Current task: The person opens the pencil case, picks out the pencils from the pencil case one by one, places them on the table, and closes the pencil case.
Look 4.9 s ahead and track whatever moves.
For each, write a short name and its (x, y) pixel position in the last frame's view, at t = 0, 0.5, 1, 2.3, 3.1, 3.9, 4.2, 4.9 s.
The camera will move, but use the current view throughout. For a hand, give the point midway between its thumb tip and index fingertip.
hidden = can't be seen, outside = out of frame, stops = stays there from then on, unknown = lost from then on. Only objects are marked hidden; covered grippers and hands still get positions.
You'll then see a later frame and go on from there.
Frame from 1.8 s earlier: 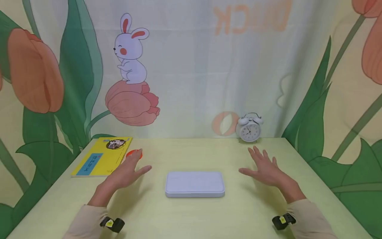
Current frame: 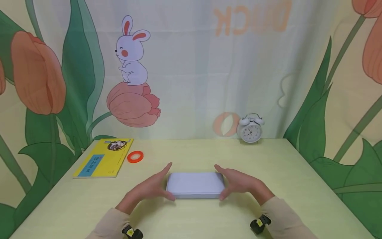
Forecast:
left hand: (176, 174) (178, 177) (176, 176) (177, 176) (174, 185) (173, 185) (174, 182) (172, 181)
right hand: (215, 175) (212, 176) (212, 177) (211, 178) (210, 178) (210, 178) (210, 176) (212, 164)

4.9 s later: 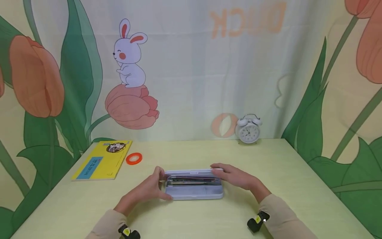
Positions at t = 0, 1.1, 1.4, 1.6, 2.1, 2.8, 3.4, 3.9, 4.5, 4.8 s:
right hand: (210, 165) (211, 170) (210, 173) (209, 174) (210, 176) (210, 178) (211, 177) (211, 177) (204, 170) (196, 171)

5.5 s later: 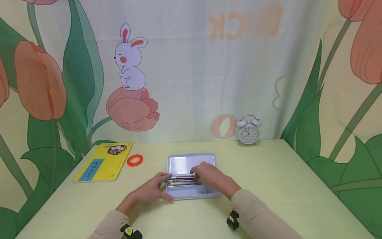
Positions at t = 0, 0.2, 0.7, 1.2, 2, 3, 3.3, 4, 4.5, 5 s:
black patterned pencil: (192, 181) (192, 180) (192, 180) (193, 178) (206, 175) (239, 171) (243, 173) (243, 179) (242, 176) (240, 175)
right hand: (194, 174) (194, 174) (193, 174) (191, 175) (210, 172) (237, 168) (241, 170) (244, 175) (242, 171) (241, 170)

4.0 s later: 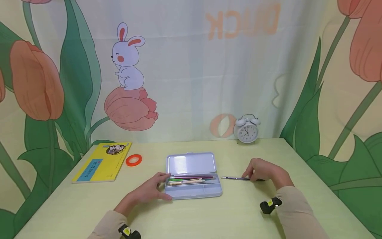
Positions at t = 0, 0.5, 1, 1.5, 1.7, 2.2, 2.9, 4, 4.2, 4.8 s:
right hand: (243, 174) (241, 170) (240, 170) (240, 170) (240, 170) (240, 169) (229, 161) (202, 168) stops

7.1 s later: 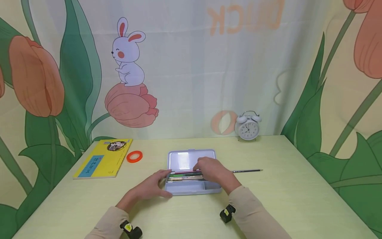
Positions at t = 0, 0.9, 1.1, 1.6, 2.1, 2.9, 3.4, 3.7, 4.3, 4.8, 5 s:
red pencil: (193, 171) (193, 172) (194, 171) (199, 163) (203, 158) (237, 163) (242, 170) (244, 175) stops
right hand: (198, 167) (197, 168) (197, 167) (202, 161) (207, 158) (240, 161) (244, 167) (247, 171) (246, 171) stops

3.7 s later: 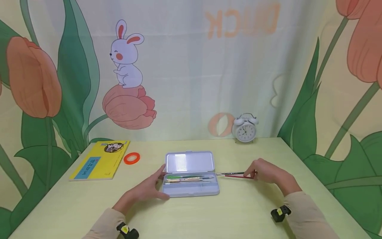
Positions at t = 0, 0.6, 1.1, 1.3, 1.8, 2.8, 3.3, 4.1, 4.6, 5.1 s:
right hand: (244, 173) (243, 173) (241, 173) (241, 172) (240, 171) (239, 170) (226, 165) (200, 175) (199, 177) (198, 177)

